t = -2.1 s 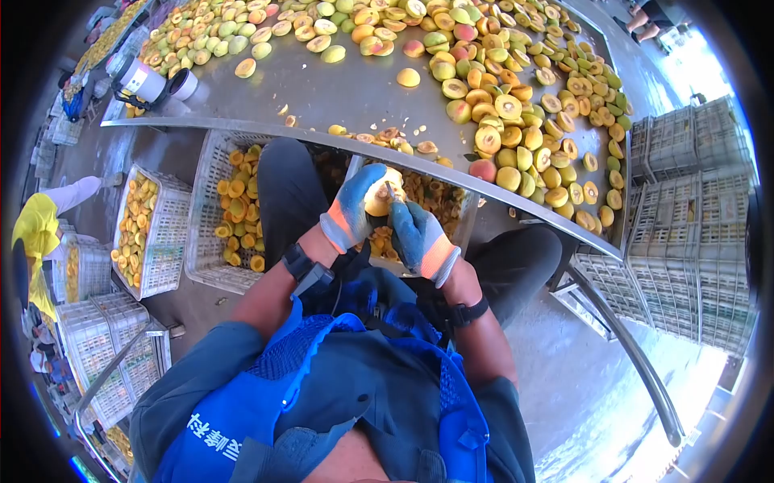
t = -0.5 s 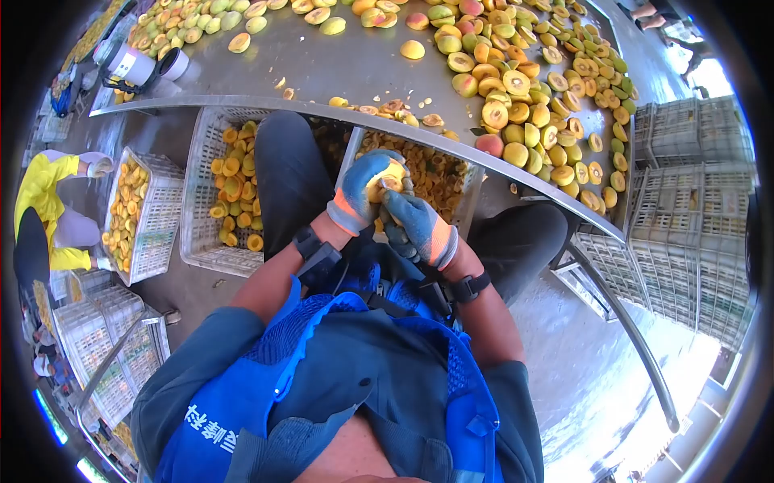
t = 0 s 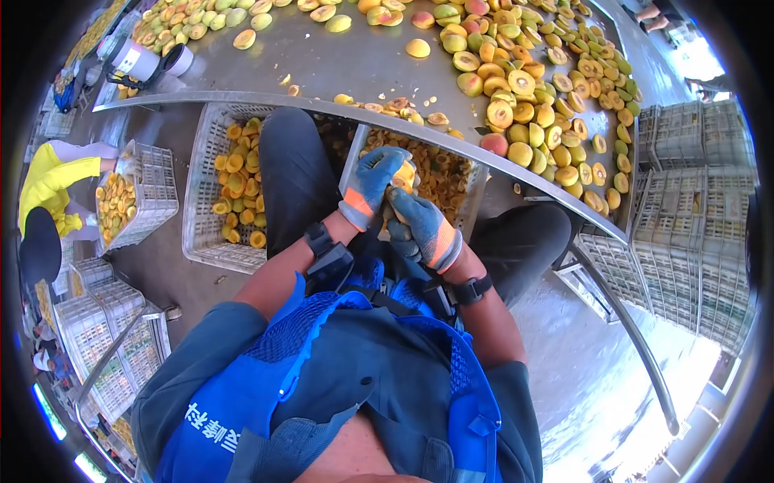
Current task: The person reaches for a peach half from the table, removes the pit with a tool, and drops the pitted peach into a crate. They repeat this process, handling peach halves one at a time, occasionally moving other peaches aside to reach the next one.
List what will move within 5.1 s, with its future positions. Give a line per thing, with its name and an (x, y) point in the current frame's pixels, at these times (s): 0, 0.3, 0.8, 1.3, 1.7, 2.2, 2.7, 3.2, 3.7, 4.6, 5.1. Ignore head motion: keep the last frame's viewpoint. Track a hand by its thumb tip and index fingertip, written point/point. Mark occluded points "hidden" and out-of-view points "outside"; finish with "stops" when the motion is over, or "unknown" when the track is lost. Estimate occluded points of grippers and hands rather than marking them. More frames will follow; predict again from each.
metal pitting tool: (389, 203) (388, 204) (396, 197) (398, 198) (400, 196) (432, 198) (419, 127) (406, 156) (398, 166) (400, 196) (411, 206)
yellow peach half: (402, 176) (401, 178) (401, 182) (315, 142) hidden hidden hidden hidden hidden hidden hidden
yellow peach half: (417, 48) (417, 48) (417, 48) (417, 48) (417, 48) (420, 46) (394, 113) (393, 143) (392, 151) (394, 170) (406, 175)
left hand: (395, 156)/(406, 155) (391, 158)/(405, 157) (394, 158)/(404, 163) (289, 124)/(314, 117) (253, 104)/(247, 97) (424, 53)/(423, 41) (386, 95)/(406, 94) (383, 131)/(398, 127) (376, 127)/(396, 135) (384, 140)/(400, 148) (402, 142)/(419, 162)
right hand: (398, 189)/(390, 216) (395, 192)/(384, 218) (395, 206)/(398, 201) (396, 209)/(403, 205) (397, 208)/(404, 208) (430, 206)/(434, 209) (420, 141)/(420, 139) (402, 167)/(410, 172) (397, 177)/(399, 178) (405, 186)/(400, 214) (421, 193)/(409, 219)

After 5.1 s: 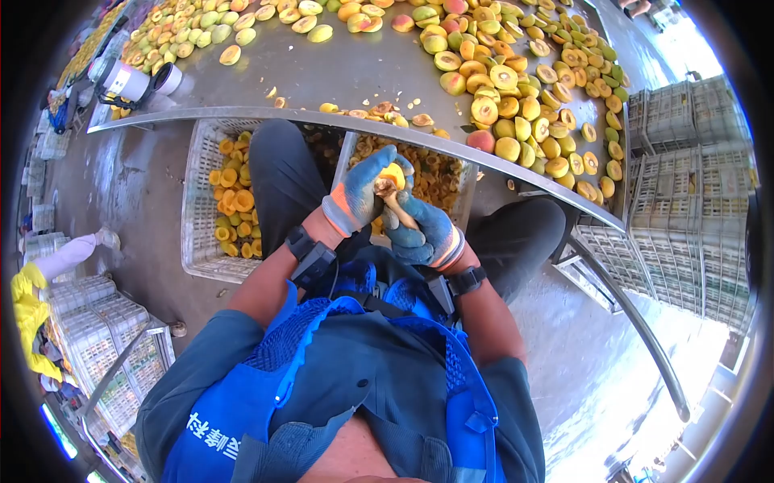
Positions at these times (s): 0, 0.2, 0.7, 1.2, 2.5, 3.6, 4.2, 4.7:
metal pitting tool: (397, 208) (392, 203) (359, 175) (366, 180) (477, 174) (375, 163) (384, 166) (380, 169)
yellow peach half: (391, 178) (339, 150) (328, 152) (332, 164) hidden hidden hidden hidden
yellow peach half: (485, 111) (485, 111) (485, 111) (485, 111) (478, 111) (364, 153) (375, 151) (373, 158)
left hand: (384, 145)/(403, 164) (326, 125)/(354, 136) (314, 128)/(340, 128) (320, 137)/(344, 145) (479, 104)/(468, 98) (350, 137)/(365, 134) (364, 138)/(372, 135) (357, 145)/(369, 139)
right hand: (406, 195)/(396, 221) (405, 194)/(391, 223) (363, 184)/(366, 180) (367, 192)/(379, 181) (466, 185)/(465, 186) (375, 173)/(379, 175) (378, 176)/(388, 176) (378, 180)/(382, 181)

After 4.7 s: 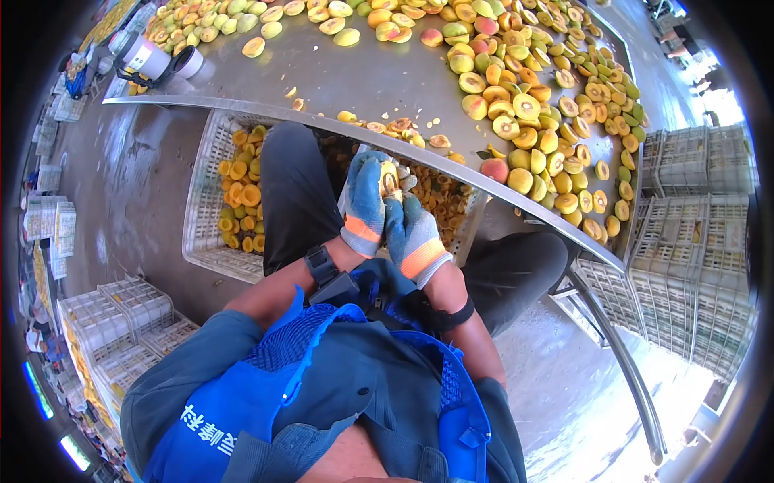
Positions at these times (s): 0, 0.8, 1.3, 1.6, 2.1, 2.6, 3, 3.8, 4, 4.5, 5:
metal pitting tool: (392, 191) (391, 194) (390, 199) (388, 205) (386, 228) (390, 218) (454, 201) (490, 210) (447, 182) (411, 183) (409, 188)
yellow peach half: (387, 179) (387, 181) (387, 188) (386, 192) (386, 204) (327, 160) hidden hidden hidden hidden hidden
red-skinned peach half: (493, 170) (493, 170) (493, 170) (493, 170) (493, 170) (493, 170) (493, 170) (455, 130) (413, 148) (399, 172) (400, 174)
left hand: (372, 164)/(385, 159) (371, 164)/(386, 164) (384, 166)/(394, 171) (377, 162)/(391, 176) (388, 172)/(399, 201) (334, 145)/(336, 145) (301, 116)/(302, 104) (451, 123)/(469, 125) (398, 127)/(423, 120) (382, 157)/(403, 148) (389, 160)/(406, 155)
right hand: (390, 202)/(393, 202) (388, 205)/(390, 207) (388, 209)/(381, 212) (384, 211)/(377, 222) (394, 218)/(387, 243) (397, 223)/(392, 238) (441, 214)/(448, 211) (475, 219)/(472, 220) (443, 198)/(440, 201) (409, 194)/(407, 191) (407, 197)/(409, 185)

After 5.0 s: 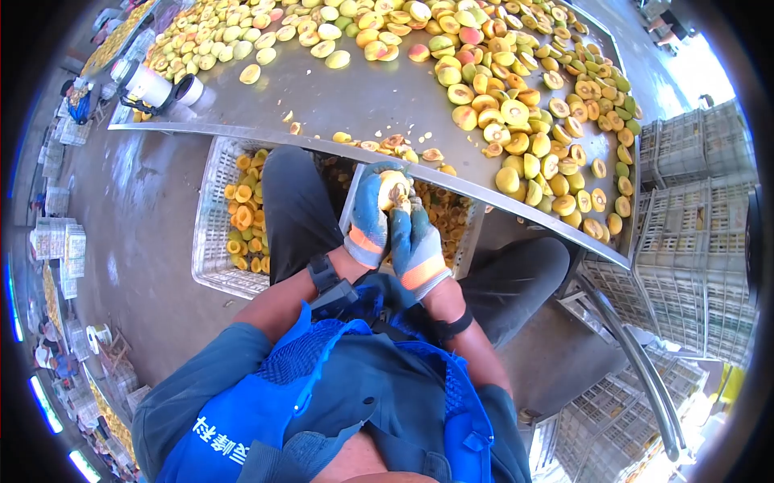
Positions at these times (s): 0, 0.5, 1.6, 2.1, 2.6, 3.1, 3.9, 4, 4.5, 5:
metal pitting tool: (400, 202) (398, 207) (395, 209) (392, 209) (383, 224) (383, 220) (384, 244) (379, 249) (383, 247) (384, 256)
red-skinned peach half: (392, 190) (392, 196) (390, 197) (387, 198) (382, 207) (382, 205) (388, 218) (389, 221) (390, 220) (394, 227)
left hand: (379, 176)/(395, 171) (396, 193)/(398, 184) (393, 196)/(395, 187) (383, 191)/(390, 185) (376, 178)/(388, 185) (368, 182)/(384, 192) (385, 208)/(395, 214) (389, 215)/(397, 218) (381, 198)/(395, 211) (390, 203)/(401, 217)
right hand: (398, 211)/(402, 199) (397, 217)/(400, 207) (393, 217)/(390, 217) (389, 216)/(387, 211) (388, 222)/(382, 246) (383, 222)/(378, 244) (393, 244)/(379, 249) (382, 263)/(373, 257) (390, 239)/(380, 261) (389, 241)/(381, 264)

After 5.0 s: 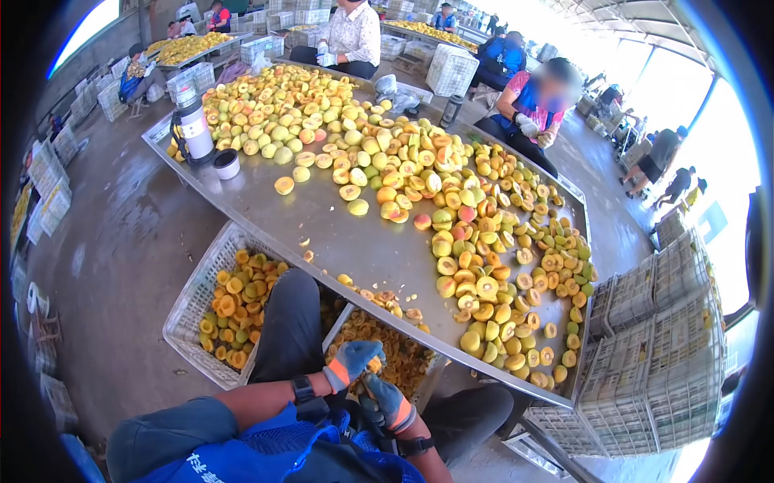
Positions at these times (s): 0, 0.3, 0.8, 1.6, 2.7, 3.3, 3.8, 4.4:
metal pitting tool: (365, 384) (364, 378) (372, 372) (443, 379) (385, 348) (376, 357) (365, 361) (368, 377)
red-skinned peach half: (375, 363) (370, 365) (286, 295) hidden hidden hidden hidden hidden
yellow peach half: hidden hidden hidden hidden (374, 335) (376, 344) (370, 348) (377, 358)
left hand: (377, 344)/(382, 357) (378, 349)/(380, 355) (301, 300)/(295, 282) (487, 292)/(490, 272) (365, 319)/(383, 317) (374, 327)/(388, 331) (365, 318)/(378, 337) (383, 339)/(386, 352)
right hand: (372, 374)/(361, 389) (364, 381)/(364, 383) (362, 382)/(375, 379) (434, 381)/(440, 377) (378, 359)/(383, 355) (371, 364)/(372, 360) (365, 366)/(357, 373) (374, 373)/(363, 388)

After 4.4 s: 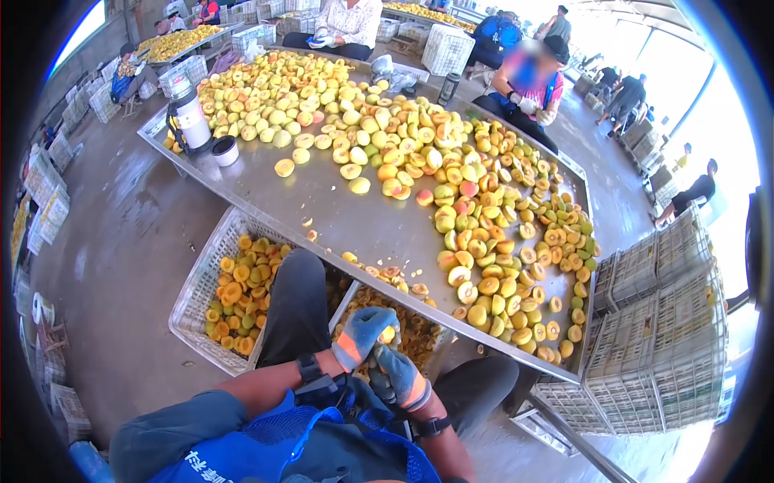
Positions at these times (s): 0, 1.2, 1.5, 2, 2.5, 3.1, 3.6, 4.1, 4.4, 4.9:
metal pitting tool: (377, 353) (371, 353) (374, 346) (391, 348) (418, 349) (452, 326) (422, 322) (394, 323) (393, 327) (389, 336)
yellow peach half: (386, 333) (377, 339) (363, 316) hidden hidden hidden hidden hidden hidden hidden
yellow peach half: (458, 277) (458, 277) (458, 277) (458, 277) (478, 272) (441, 314) (394, 307) (396, 315) (404, 321) (402, 327)
left hand: (390, 314)/(395, 326) (391, 331)/(386, 333) (377, 320)/(375, 316) (282, 252)/(272, 224) (462, 283)/(469, 266) (426, 310)/(436, 303) (381, 287)/(398, 290) (381, 293)/(395, 297) (386, 297)/(402, 304) (382, 295)/(393, 311)
right hand: (383, 348)/(373, 364) (368, 362)/(373, 352) (368, 362)/(380, 347) (379, 357)/(391, 349) (406, 359)/(413, 359) (439, 323)/(439, 324) (415, 332)/(411, 333) (390, 333)/(390, 333) (390, 333)/(388, 333) (387, 341)/(375, 349)

